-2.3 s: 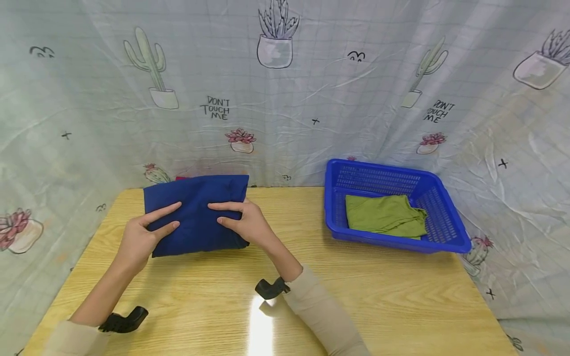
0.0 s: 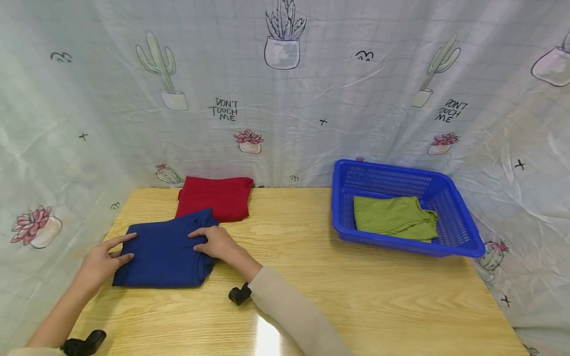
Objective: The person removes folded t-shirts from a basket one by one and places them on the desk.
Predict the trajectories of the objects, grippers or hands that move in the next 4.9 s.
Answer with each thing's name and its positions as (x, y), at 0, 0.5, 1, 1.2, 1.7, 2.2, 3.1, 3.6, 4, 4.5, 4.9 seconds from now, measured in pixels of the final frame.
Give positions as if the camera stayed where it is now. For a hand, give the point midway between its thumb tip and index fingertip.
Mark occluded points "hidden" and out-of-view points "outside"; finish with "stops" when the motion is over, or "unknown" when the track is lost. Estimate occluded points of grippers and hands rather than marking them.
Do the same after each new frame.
left hand: (131, 245) (166, 233) (211, 227) (230, 224) (267, 219) (291, 215) (346, 191) (375, 181) (373, 191) (375, 204) (367, 203)
right hand: (188, 243) (224, 239) (268, 226) (282, 223) (321, 214) (367, 204) (403, 178) (408, 175) (404, 195) (405, 206) (399, 208)

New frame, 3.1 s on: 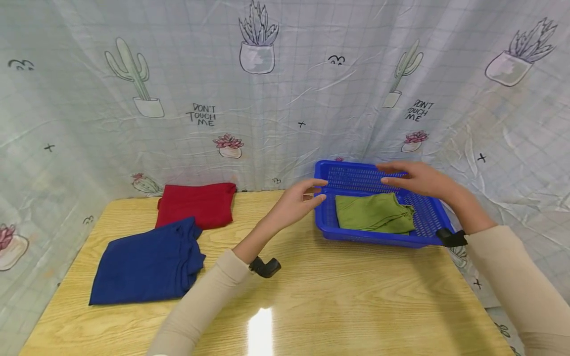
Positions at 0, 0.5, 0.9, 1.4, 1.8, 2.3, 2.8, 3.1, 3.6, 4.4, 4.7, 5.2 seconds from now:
folded green t-shirt: (374, 214) (374, 214) (374, 214) (373, 213) (372, 213) (373, 213) (374, 208) (375, 204) (377, 200) (371, 188) (365, 188) (349, 190)
left hand: (326, 190) (354, 179) (353, 189) (355, 202) (348, 201) (353, 201) (352, 197) (352, 192) (352, 186) (345, 174) (338, 174) (320, 176)
right hand: (378, 175) (384, 173) (382, 192) (383, 202) (377, 204) (375, 205) (378, 200) (382, 195) (385, 188) (384, 176) (379, 176) (362, 177)

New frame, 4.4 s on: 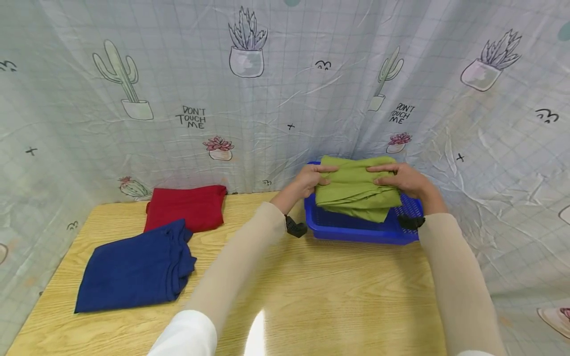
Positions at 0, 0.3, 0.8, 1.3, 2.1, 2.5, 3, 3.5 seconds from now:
folded green t-shirt: (358, 187) (353, 187) (337, 189) (316, 191) (271, 206) (259, 219) (254, 246) (255, 250)
left hand: (333, 175) (326, 175) (309, 177) (287, 179) (242, 195) (230, 209) (225, 240) (226, 247)
right hand: (370, 176) (365, 176) (349, 177) (330, 178) (285, 193) (271, 206) (261, 231) (262, 235)

